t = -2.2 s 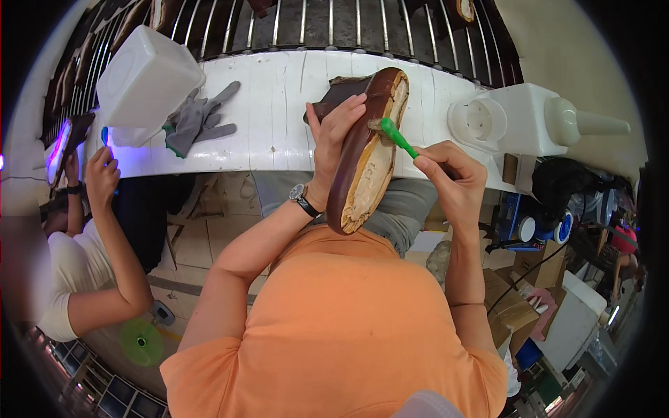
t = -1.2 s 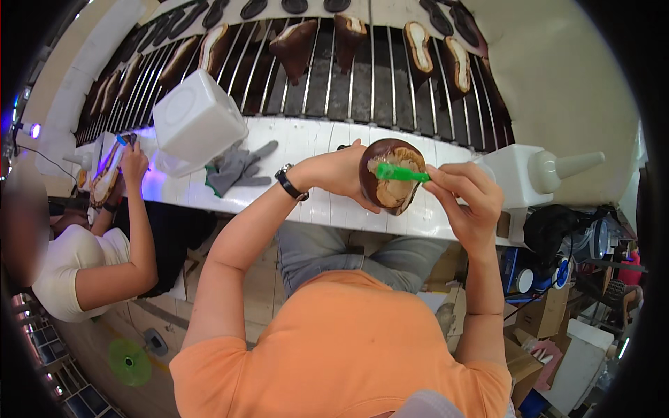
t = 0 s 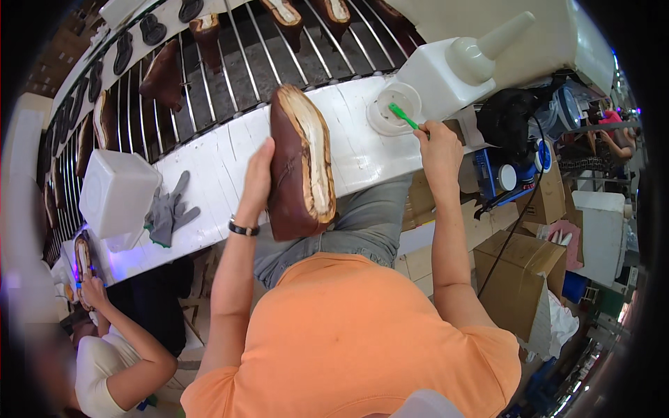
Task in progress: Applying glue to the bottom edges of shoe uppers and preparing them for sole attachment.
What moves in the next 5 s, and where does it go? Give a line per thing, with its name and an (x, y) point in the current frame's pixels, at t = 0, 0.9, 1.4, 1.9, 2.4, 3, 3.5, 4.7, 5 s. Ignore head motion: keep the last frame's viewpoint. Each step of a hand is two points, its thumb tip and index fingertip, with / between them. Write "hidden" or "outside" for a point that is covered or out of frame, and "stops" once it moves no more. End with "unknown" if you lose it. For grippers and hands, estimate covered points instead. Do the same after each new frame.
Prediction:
green glue brush: (405, 117) (305, 155) (291, 135) (330, 183) (333, 193) (344, 214) (325, 194) (355, 177) (405, 139)
brown leather boot upper: (301, 164) (298, 203) (300, 203) (298, 203) (301, 204) (304, 206) (313, 222) (306, 218) (262, 172)
left hand: (269, 141)/(286, 142) (277, 178)/(300, 179) (282, 178)/(302, 177) (281, 178)/(301, 179) (279, 177)/(299, 176) (283, 156)/(311, 164) (314, 185)/(352, 188) (314, 183)/(360, 205) (254, 142)/(262, 147)
right hand: (418, 131)/(424, 131) (327, 156)/(329, 152) (310, 129)/(316, 130) (348, 175)/(353, 170) (354, 186)/(359, 182) (360, 201)/(354, 192) (343, 185)/(337, 168) (359, 153)/(347, 144) (395, 144)/(389, 150)

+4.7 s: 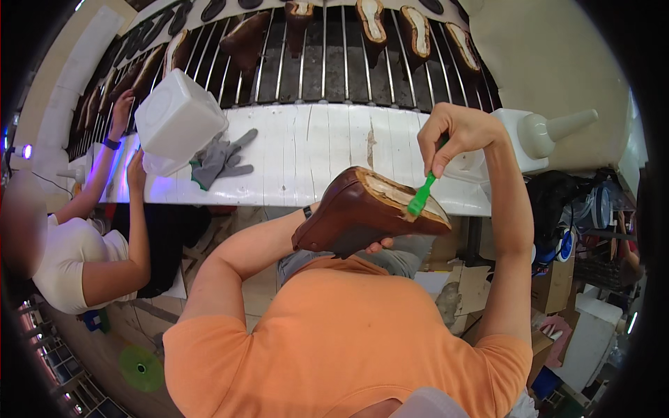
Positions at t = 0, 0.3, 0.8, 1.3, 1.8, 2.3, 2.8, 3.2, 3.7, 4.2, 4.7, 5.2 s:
green glue brush: (422, 195) (468, 184) (426, 178) (427, 177) (428, 183) (425, 185) (419, 169) (472, 169) (465, 169) (392, 190) (393, 165) (407, 127)
brown leather boot upper: (371, 212) (338, 159) (320, 148) (212, 11) (208, 38) (197, 45) stops
brown leather boot upper: (298, 25) (298, 25) (298, 25) (298, 25) (298, 25) (298, 25) (284, 19) (362, 150) (349, 119) (359, 180) (369, 185) (372, 186)
left hand: (383, 188)/(413, 223) (339, 131)/(339, 139) (325, 202)/(306, 151) (217, 24)/(208, 24) (207, 58)/(200, 57) (195, 32)/(172, 42) (292, 24)/(270, 8) (359, 178)/(343, 133) (363, 123)/(333, 102) (388, 202)/(343, 155) (393, 207)/(356, 170) (388, 208)/(360, 176)
right hand: (434, 177)/(426, 166) (458, 184)/(451, 188) (421, 185)/(414, 191) (427, 180)/(414, 189) (424, 184)/(416, 193) (420, 187)/(416, 194) (417, 179)/(406, 182) (478, 191)/(480, 187) (474, 186)/(477, 184) (410, 202)/(408, 196) (409, 183)/(410, 179) (423, 140)/(424, 144)

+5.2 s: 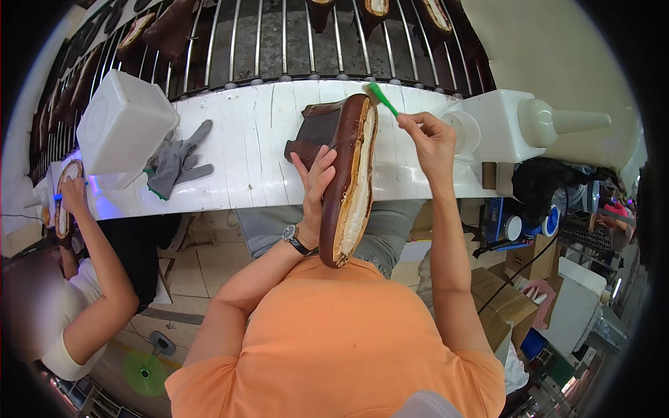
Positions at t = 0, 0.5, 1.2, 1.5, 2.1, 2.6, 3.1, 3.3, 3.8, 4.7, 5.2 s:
green glue brush: (384, 100) (371, 176) (375, 169) (362, 240) (367, 108) (358, 152) (458, 148) (453, 141) (382, 156) (350, 138) (377, 225)
brown leather boot upper: (345, 176) (344, 176) (342, 183) (336, 211) (348, 137) (347, 122) (311, 176) (326, 196) (340, 200) stops
left hand: (365, 198)/(330, 170) (356, 188)/(332, 167) (359, 193)/(339, 144) (360, 241)/(343, 153) (324, 185)/(362, 139) (320, 164)/(363, 115) (281, 142)/(324, 144) (294, 156)/(333, 160) (304, 162)/(332, 164) (314, 164)/(334, 171) (313, 164)/(333, 171)
right hand: (403, 117)/(404, 119) (393, 187)/(394, 181) (399, 187)/(403, 185) (386, 245)/(391, 230) (414, 122)/(422, 104) (420, 139)/(428, 125) (466, 166)/(469, 169) (466, 162)/(470, 161) (403, 169)/(402, 167) (373, 140)/(380, 140) (399, 218)/(404, 212)

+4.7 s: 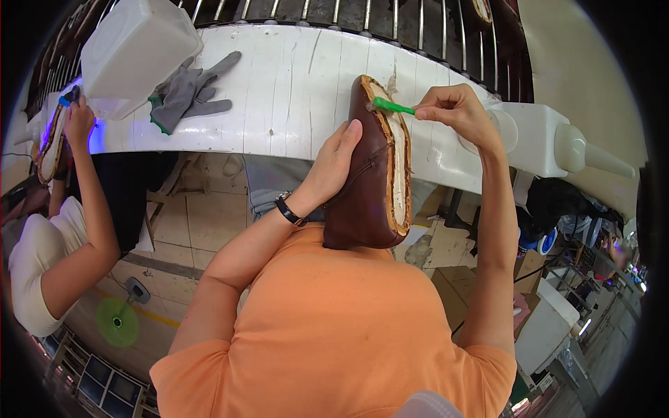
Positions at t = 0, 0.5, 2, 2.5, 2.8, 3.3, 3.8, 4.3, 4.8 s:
green glue brush: (393, 107) (409, 202) (406, 156) (420, 214) (431, 203) (433, 190) (427, 175) (471, 91) (384, 107)
brown leather boot upper: (373, 167) (373, 167) (376, 173) (378, 177) (382, 193) (383, 221) (379, 179) (348, 104) (351, 95)
left hand: (353, 123)/(367, 136) (351, 123)/(366, 135) (355, 119)/(371, 130) (368, 110)/(384, 124) (406, 124)/(420, 144) (412, 192)/(427, 227) (403, 114)/(427, 142) (356, 74)/(335, 57) (330, 156)/(328, 85)
right hand: (417, 115)/(423, 117) (433, 201)/(438, 195) (432, 167)/(434, 168) (445, 215)/(448, 204) (457, 204)/(460, 187) (454, 190)/(457, 170) (460, 180)/(466, 166) (483, 121)/(486, 121) (398, 125)/(396, 125)

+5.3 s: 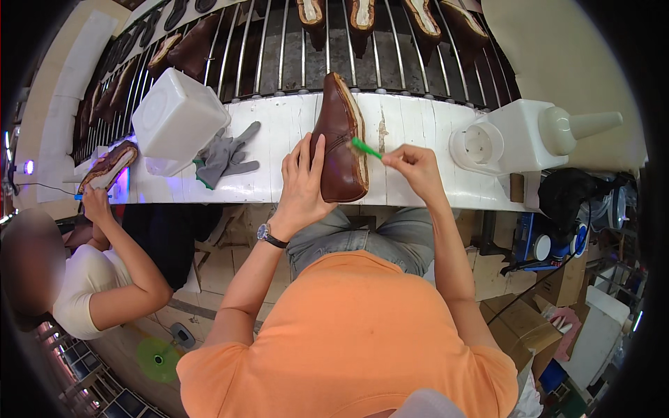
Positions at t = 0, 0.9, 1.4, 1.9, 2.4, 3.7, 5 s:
green glue brush: (367, 148) (407, 143) (417, 141) (429, 140) (436, 141) (427, 143) (481, 160)
brown leather boot upper: (341, 143) (350, 145) (350, 145) (309, 134) (230, 19) (239, 28) (239, 28)
brown leather boot upper: (362, 20) (362, 20) (362, 20) (362, 20) (362, 20) (336, 8) (337, 137)
left hand: (336, 192)/(322, 136) (342, 210)/(353, 130) (353, 225)/(356, 156) (315, 166)/(270, 116) (240, 35)/(199, 29) (343, 6)/outside (357, 161)/(330, 114)
right hand: (385, 161)/(385, 162) (413, 148)/(406, 154) (424, 150)/(413, 155) (436, 148)/(420, 154) (442, 150)/(425, 155) (430, 156)/(419, 157) (485, 177)/(484, 178)

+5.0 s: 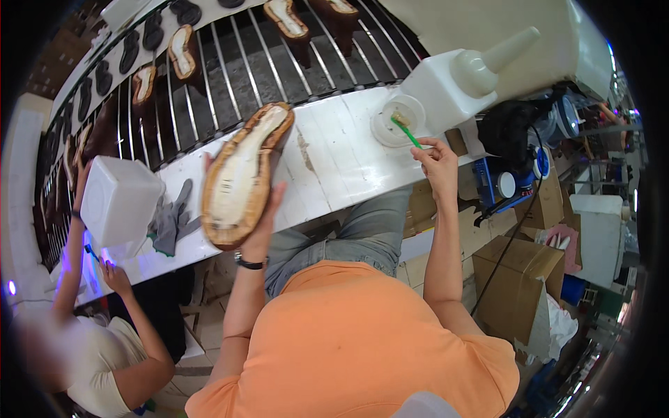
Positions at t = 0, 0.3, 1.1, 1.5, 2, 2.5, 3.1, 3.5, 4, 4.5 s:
green glue brush: (407, 132) (350, 146) (326, 129) (331, 154) (327, 142) (330, 205) (333, 193) (328, 226) (298, 123) (318, 160)
brown leather boot upper: (245, 176) (295, 194) (306, 193) (306, 194) (308, 193) (304, 196) (304, 206) (305, 218) (302, 156) (297, 140)
left hand: (282, 183)/(239, 152) (330, 205)/(277, 173) (339, 207)/(290, 188) (338, 206)/(293, 188) (337, 203)/(294, 183) (327, 199)/(292, 178) (324, 208)/(296, 166) (332, 247)/(312, 169) (288, 194)/(318, 148) (284, 168)/(305, 127)
right hand: (416, 146)/(416, 147) (372, 157)/(366, 154) (343, 139)/(346, 142) (349, 149)/(354, 153) (347, 147)/(354, 153) (349, 207)/(348, 200) (355, 200)/(358, 194) (353, 224)/(349, 209) (336, 120)/(337, 108) (351, 123)/(355, 113)

